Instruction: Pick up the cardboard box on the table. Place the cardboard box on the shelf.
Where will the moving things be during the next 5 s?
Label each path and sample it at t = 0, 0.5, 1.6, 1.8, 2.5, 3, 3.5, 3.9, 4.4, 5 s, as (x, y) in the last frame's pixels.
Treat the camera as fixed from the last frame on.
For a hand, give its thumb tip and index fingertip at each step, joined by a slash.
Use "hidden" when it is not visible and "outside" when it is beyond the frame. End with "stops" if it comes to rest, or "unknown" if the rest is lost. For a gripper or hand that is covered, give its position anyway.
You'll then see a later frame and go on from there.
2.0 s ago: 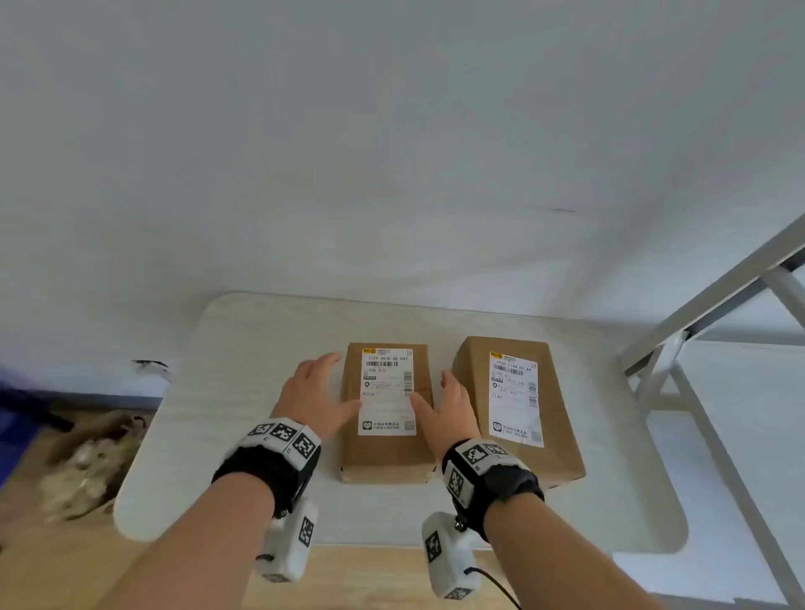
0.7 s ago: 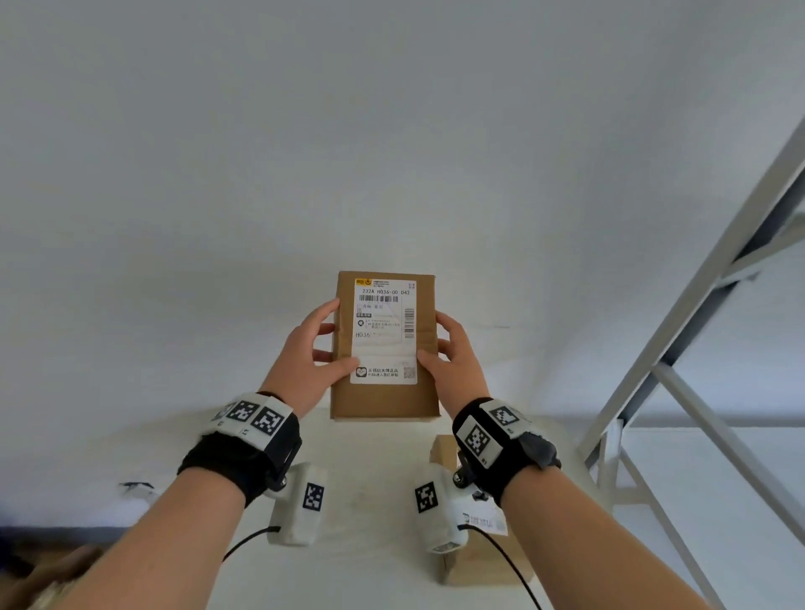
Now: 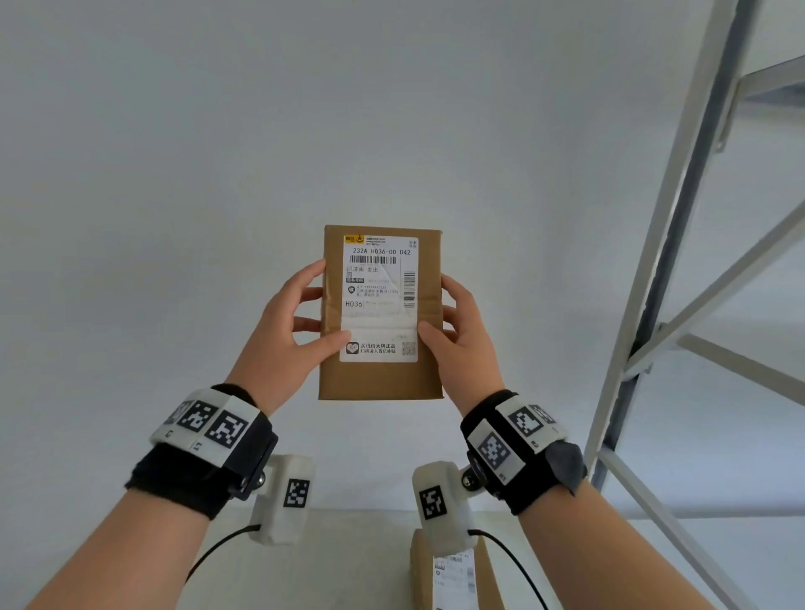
small cardboard box with shipping label: (381, 313) (396, 356) hidden hidden hidden outside outside outside outside outside
left hand: (348, 330)/(325, 261) (356, 369)/(338, 284) unknown
right hand: (425, 325)/(431, 274) (450, 367)/(460, 307) unknown

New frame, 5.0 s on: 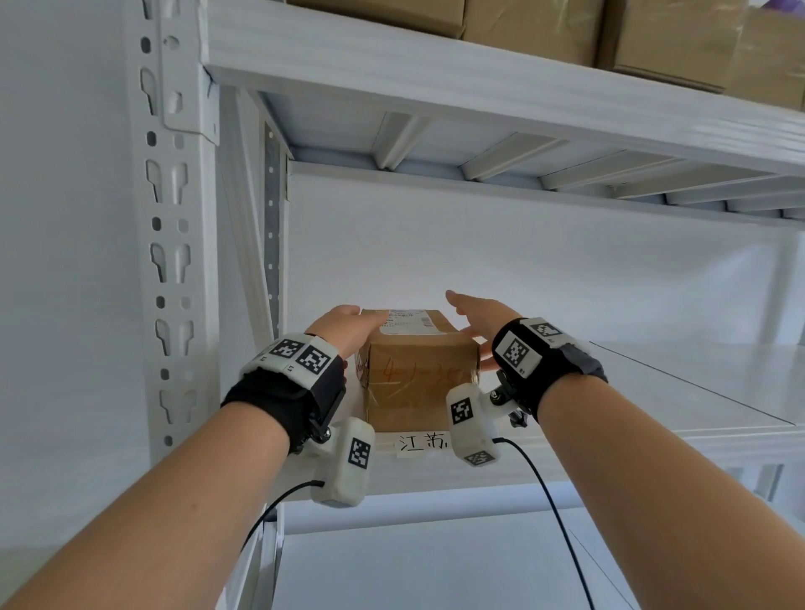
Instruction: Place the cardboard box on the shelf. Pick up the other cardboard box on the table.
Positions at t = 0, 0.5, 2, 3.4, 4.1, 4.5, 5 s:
larger cardboard box with shipping label: outside outside outside outside outside outside (68, 577)
left hand: (387, 309)/(360, 310) (402, 312)/(367, 265) outside outside (16, 583)/(25, 565) outside/(39, 600) (22, 573)/(41, 547)
right hand: (442, 293)/(451, 314) (443, 292)/(462, 261) outside (1, 485)/(52, 445) (105, 578)/(143, 568) outside/(125, 603) (100, 578)/(122, 554)

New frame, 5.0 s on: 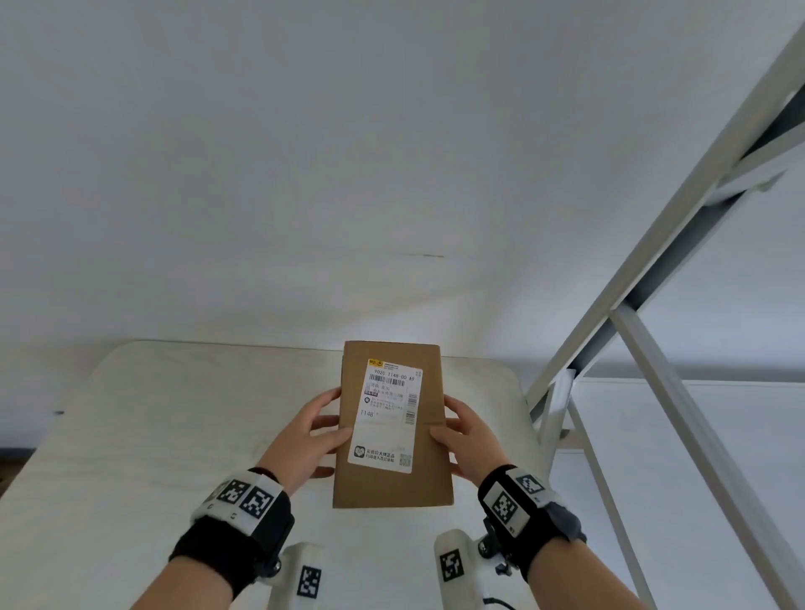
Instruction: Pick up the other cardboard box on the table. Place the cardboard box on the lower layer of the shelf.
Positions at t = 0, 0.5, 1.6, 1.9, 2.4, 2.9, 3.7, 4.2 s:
larger cardboard box with shipping label: (392, 424) (409, 364) hidden hidden hidden hidden outside outside
left hand: (354, 426)/(348, 388) (345, 382)/(333, 313) unknown
right hand: (434, 432)/(433, 398) (478, 370)/(482, 317) unknown

